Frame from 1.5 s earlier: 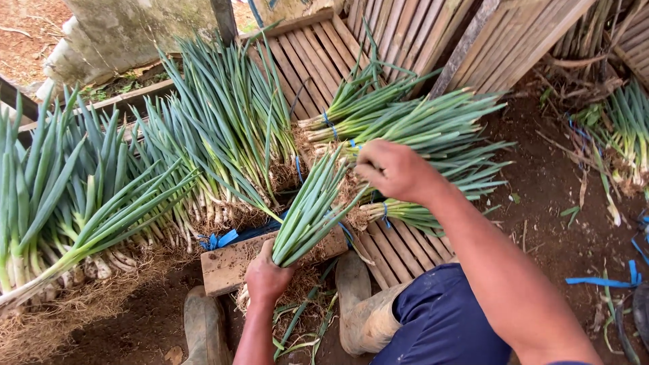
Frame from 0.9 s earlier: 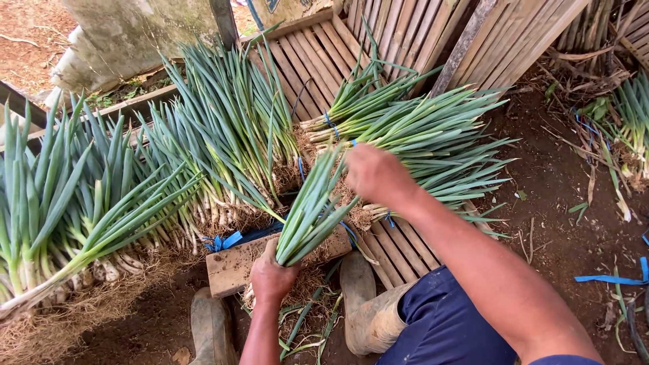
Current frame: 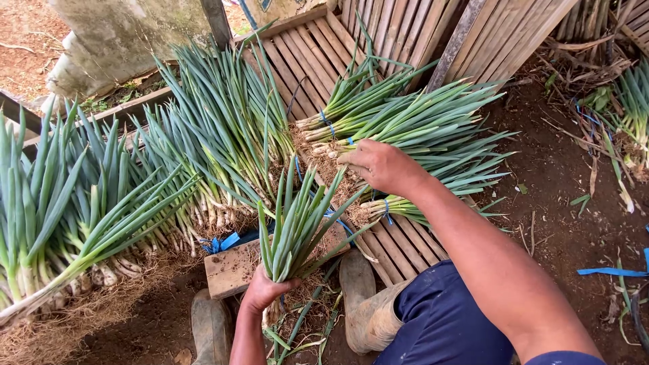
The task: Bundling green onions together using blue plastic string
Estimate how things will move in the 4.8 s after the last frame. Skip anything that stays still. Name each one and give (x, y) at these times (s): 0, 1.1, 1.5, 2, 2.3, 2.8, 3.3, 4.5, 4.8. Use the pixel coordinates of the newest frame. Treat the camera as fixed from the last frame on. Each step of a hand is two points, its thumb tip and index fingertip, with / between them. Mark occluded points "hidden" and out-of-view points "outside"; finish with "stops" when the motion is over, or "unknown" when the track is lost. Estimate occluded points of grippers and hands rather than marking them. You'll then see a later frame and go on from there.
green onion bundle tied with blue string: (286, 243) (251, 242) (260, 240) (264, 240) (272, 237) (267, 240) (302, 231) (431, 159) (425, 170)
left hand: (299, 283)/(297, 260) (275, 275)/(267, 247) (282, 276)/(281, 256) (290, 273)/(281, 262) (298, 269)/(290, 260) (292, 276)/(290, 259) (331, 280)/(315, 252) (363, 213)/(373, 183) (360, 206)/(355, 177)
right hand: (349, 169)/(339, 160) (374, 167)/(377, 172) (329, 200)/(317, 193) (330, 203)/(334, 202) (329, 179)/(339, 192) (379, 165)/(376, 158) (306, 259)/(297, 215) (463, 135)/(484, 134) (466, 152)/(500, 152)

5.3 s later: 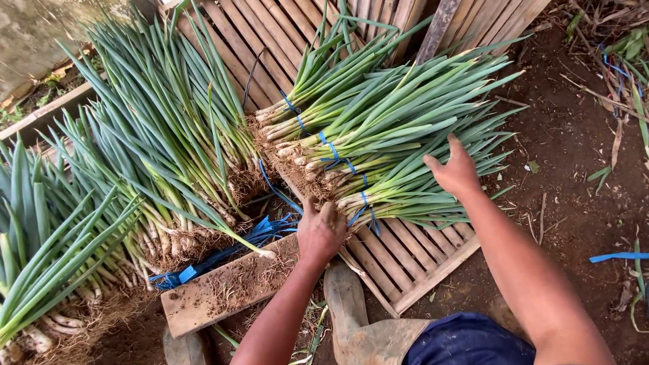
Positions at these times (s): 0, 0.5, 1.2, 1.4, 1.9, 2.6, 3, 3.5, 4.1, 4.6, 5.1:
loose bunch of green onions: hidden hidden hidden hidden (199, 167) (176, 132) (152, 138) (176, 115) (205, 101) (205, 112) (159, 159)
left hand: (343, 216)/(336, 214) (330, 236)/(324, 224) (156, 277)/(156, 255) (152, 275)/(153, 253) (158, 255)/(154, 237) (172, 194)/(187, 202) (173, 191)/(174, 195) (198, 185)/(196, 193) (186, 183)/(200, 180) (210, 219)/(199, 182) (170, 170)/(183, 163)
right hand: (427, 156)/(451, 137) (426, 156)/(453, 140) (234, 223)/(249, 211) (252, 244)/(259, 238) (214, 215)/(235, 195) (212, 187)/(218, 186) (175, 226)/(182, 221) (187, 177)/(201, 171) (195, 196)/(204, 182) (194, 203)/(206, 199) (200, 235)/(200, 231)

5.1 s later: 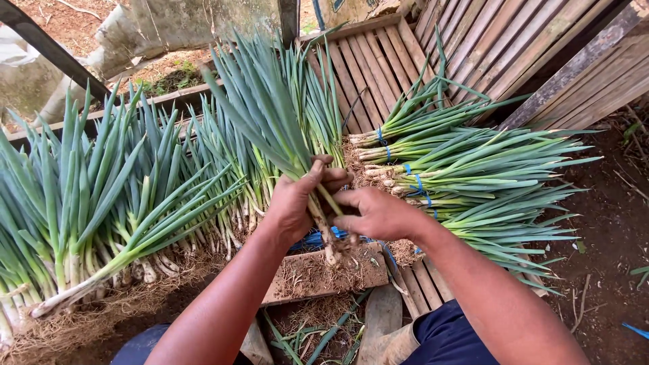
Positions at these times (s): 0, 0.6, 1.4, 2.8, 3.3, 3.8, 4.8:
loose bunch of green onions: (289, 152) (236, 162) (239, 143) (228, 144) (232, 144) (223, 141) (259, 141)
left hand: (318, 162)/(325, 159) (268, 150)/(274, 157) (289, 141)/(285, 136) (262, 141)/(268, 144) (267, 141)/(275, 143) (258, 136)/(264, 135) (255, 145)/(284, 157)
right hand: (333, 217)/(326, 215) (317, 209)/(314, 199) (334, 201)/(331, 202) (308, 214)/(317, 192) (327, 195)/(331, 205) (356, 183)/(350, 180) (339, 191)/(338, 198)

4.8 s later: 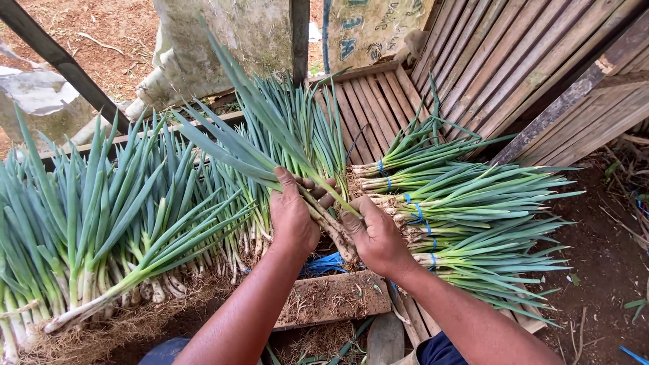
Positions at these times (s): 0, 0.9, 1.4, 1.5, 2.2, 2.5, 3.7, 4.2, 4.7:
loose bunch of green onions: (274, 167) (252, 169) (254, 165) (252, 167) (221, 148) (187, 146) (163, 151) (183, 160) (182, 155)
left hand: (274, 170)/(299, 182) (264, 158)/(284, 168) (288, 159)/(296, 174) (285, 159)/(295, 177) (255, 143)/(273, 169) (227, 146)/(244, 170) (208, 151)/(222, 171) (231, 161)/(242, 181) (231, 155)/(242, 174)
right hand: (350, 213)/(348, 221) (330, 230)/(326, 203) (322, 224)/(334, 189) (326, 220)/(342, 183) (373, 176)/(321, 173) (297, 229)/(304, 219) (289, 223)/(299, 206) (318, 243)/(320, 241) (313, 261)/(320, 247)

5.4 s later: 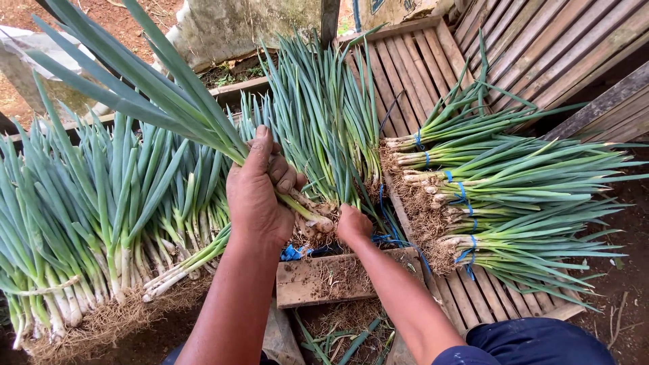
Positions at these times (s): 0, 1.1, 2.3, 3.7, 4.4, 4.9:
loose bunch of green onions: (208, 124) (333, 169) (278, 161) (258, 149) (230, 165) (259, 151)
left hand: (261, 126)/(275, 149) (355, 173)/(363, 194) (319, 151)/(315, 172) (308, 156)/(316, 175) (255, 154)/(283, 177) (289, 149)/(312, 183)
right hand: (343, 220)/(340, 216) (383, 247)/(382, 243) (388, 227)/(381, 213) (384, 210)/(379, 216) (362, 266)/(364, 219) (376, 244)/(378, 260)

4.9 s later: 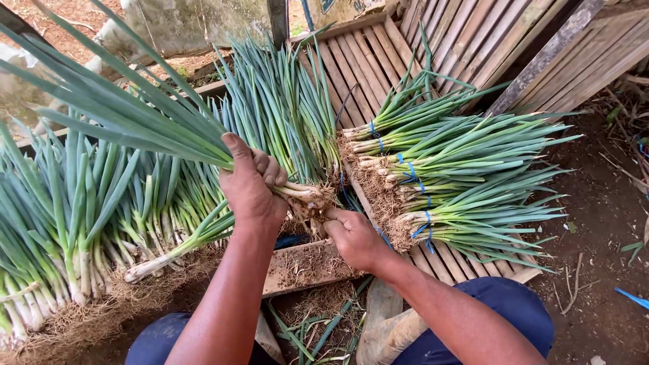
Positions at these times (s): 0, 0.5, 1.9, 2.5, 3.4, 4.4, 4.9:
loose bunch of green onions: (198, 142) (215, 123) (234, 131) (222, 145) (222, 142) (255, 141) (265, 138)
left hand: (220, 135)/(249, 166) (254, 148)/(256, 168) (272, 139)/(271, 151) (266, 141)/(253, 147) (245, 137)/(257, 157) (281, 143)/(287, 165) (289, 143)/(292, 164)
right hand: (328, 223)/(331, 238) (350, 214)/(324, 172) (320, 221)/(318, 203) (314, 222)/(313, 203) (315, 237)/(294, 213) (321, 238)/(297, 227) (323, 237)/(298, 238)

